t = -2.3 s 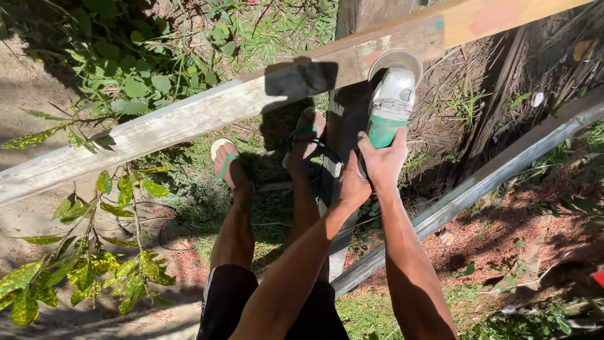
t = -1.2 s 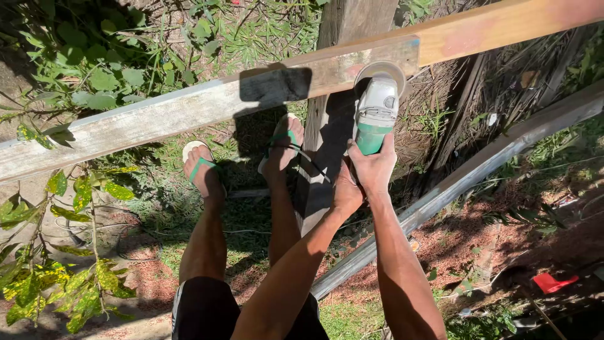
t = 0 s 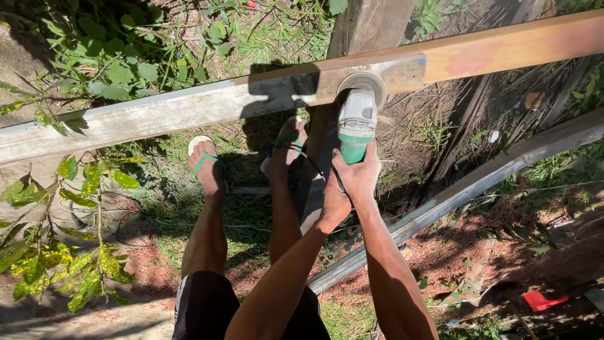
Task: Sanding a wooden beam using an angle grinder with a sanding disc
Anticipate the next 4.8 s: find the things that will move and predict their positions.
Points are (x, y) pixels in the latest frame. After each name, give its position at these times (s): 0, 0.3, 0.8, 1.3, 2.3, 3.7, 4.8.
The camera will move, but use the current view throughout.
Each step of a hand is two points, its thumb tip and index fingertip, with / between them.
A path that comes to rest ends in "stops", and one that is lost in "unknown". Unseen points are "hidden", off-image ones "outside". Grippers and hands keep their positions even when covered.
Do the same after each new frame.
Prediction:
green and silver angle grinder: (357, 130) (398, 118) (363, 122) (371, 111) (449, 94) (318, 81) (375, 79)
left hand: (382, 175)/(369, 158) (386, 176)/(373, 159) (382, 179)/(370, 159) (391, 171)/(376, 149) (419, 190)/(390, 152) (340, 183)/(337, 166) (398, 175)/(386, 166)
right hand: (337, 152)/(363, 135) (369, 142)/(393, 132) (348, 147)/(375, 127) (355, 139)/(386, 115) (410, 118)/(429, 113) (308, 116)/(322, 108) (361, 109)/(375, 100)

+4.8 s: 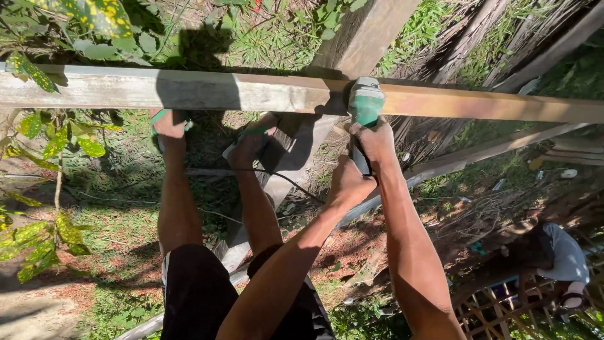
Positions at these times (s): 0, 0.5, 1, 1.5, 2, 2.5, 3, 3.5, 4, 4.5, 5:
green and silver angle grinder: (365, 109) (419, 119) (394, 117) (345, 109) (306, 105) (381, 120) (402, 132) (370, 124) (332, 119) (305, 118) (270, 114)
left hand: (372, 179)/(363, 172) (404, 185)/(397, 172) (389, 189)/(375, 171) (350, 183)/(336, 167) (322, 178)/(307, 166) (372, 192)/(359, 171) (375, 192)/(370, 172) (356, 188)/(347, 169) (329, 180)/(315, 165) (303, 178)/(290, 164) (283, 180)/(270, 165)
right hand: (349, 127)/(357, 122) (400, 133)/(407, 131) (377, 135)/(388, 130) (326, 131)/(339, 123) (291, 126)/(305, 119) (363, 140)/(377, 130) (376, 146)/(389, 140) (350, 144)/(365, 136) (311, 140)/(327, 132) (285, 137)/(304, 127) (258, 139)/(277, 121)

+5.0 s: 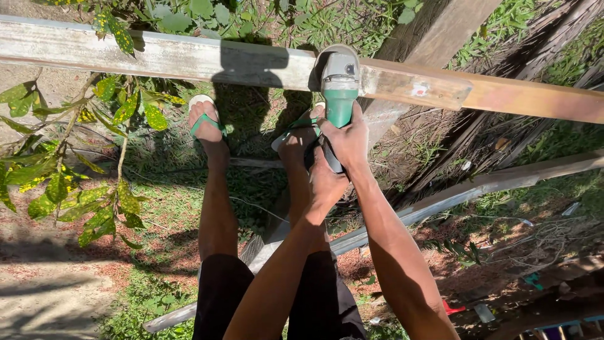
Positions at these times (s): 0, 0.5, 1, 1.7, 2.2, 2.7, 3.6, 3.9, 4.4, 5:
green and silver angle grinder: (339, 94) (408, 100) (355, 83) (267, 70) (352, 79) (397, 123) (377, 110) (373, 106) (383, 109) (387, 112)
left hand: (344, 169)/(331, 152) (383, 180)/(369, 152) (352, 169)/(337, 148) (286, 156)/(269, 139) (345, 167)/(333, 140) (355, 187)/(350, 156) (359, 175)/(345, 146) (359, 173)/(345, 148) (367, 171)/(356, 152) (375, 171)/(368, 154)
right hand: (323, 121)/(344, 104) (374, 121)/(392, 112) (331, 111)/(345, 100) (253, 101)/(272, 87) (330, 107)/(346, 96) (365, 139)/(385, 134) (352, 129)/(370, 122) (348, 128)/(366, 121) (358, 131)/(375, 124) (367, 135)/(388, 125)

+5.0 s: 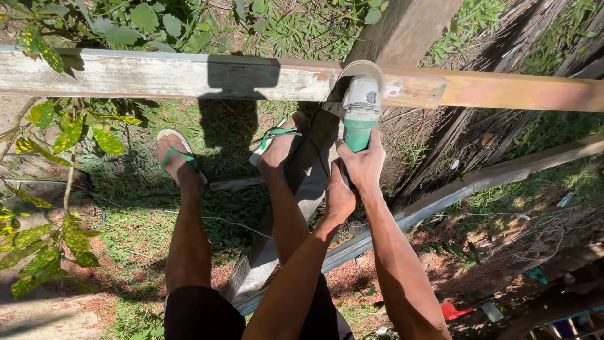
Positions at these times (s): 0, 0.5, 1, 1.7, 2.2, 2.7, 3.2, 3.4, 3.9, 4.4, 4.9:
green and silver angle grinder: (360, 117) (405, 127) (416, 122) (430, 134) (409, 136) (388, 133) (363, 124) (367, 130) (337, 131) (338, 138) (307, 138)
left hand: (355, 181)/(346, 163) (372, 187)/(362, 161) (376, 184)/(368, 157) (387, 186)/(383, 166) (375, 190)/(368, 169) (363, 186)/(354, 168) (352, 183)/(338, 163) (346, 184)/(336, 164) (331, 184)/(318, 166) (332, 189)/(317, 168) (315, 185)/(297, 167)
right hand: (341, 144)/(362, 131) (374, 144)/(394, 137) (384, 139)/(404, 133) (404, 149)/(421, 145) (382, 148)/(401, 146) (360, 150)/(378, 146) (340, 146)/(358, 140) (341, 149)/(358, 143) (315, 154)/(333, 148) (317, 158)/(333, 150) (286, 160)/(305, 145)

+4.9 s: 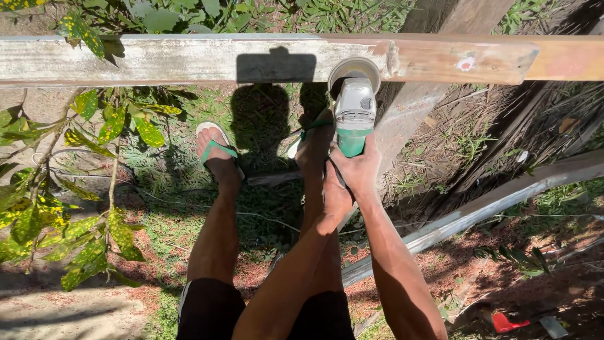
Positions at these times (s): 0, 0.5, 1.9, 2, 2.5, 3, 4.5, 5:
green and silver angle grinder: (354, 123) (386, 118) (398, 112) (392, 110) (393, 113) (364, 101) (366, 124) (369, 66)
left hand: (360, 177)/(339, 158) (355, 179)/(341, 153) (361, 190)/(348, 155) (366, 183)/(348, 154) (360, 185)/(344, 153) (362, 175)/(336, 146) (99, 33)/(121, 22) (114, 71)/(111, 57)
right hand: (332, 147)/(354, 129) (346, 135)/(369, 130) (363, 135)/(387, 129) (357, 134)/(380, 127) (357, 137)/(378, 128) (341, 133)/(360, 121) (336, 153)/(353, 140) (345, 96)/(355, 81)

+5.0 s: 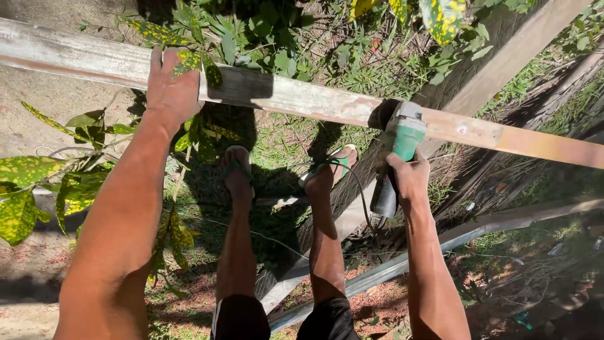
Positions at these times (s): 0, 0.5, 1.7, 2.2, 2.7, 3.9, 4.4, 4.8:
green and silver angle grinder: (405, 142) (382, 127) (338, 147) (389, 180) (383, 211) (336, 264) (327, 267) (331, 226)
branch with yellow-speckled leaves: (85, 175) (85, 175) (142, 199) (151, 179) (228, 152) stops
left hand: (193, 102)/(192, 90) (215, 79)/(206, 81) (176, 169)/(157, 160) (187, 182)/(174, 165) (151, 123)/(131, 117) unknown
right hand: (387, 158)/(392, 148) (368, 147)/(375, 134) (322, 168)/(335, 156) (369, 196)/(381, 182) (362, 215)/(371, 204) (306, 265)/(315, 264) (301, 265)/(314, 263) (306, 224)/(318, 228)

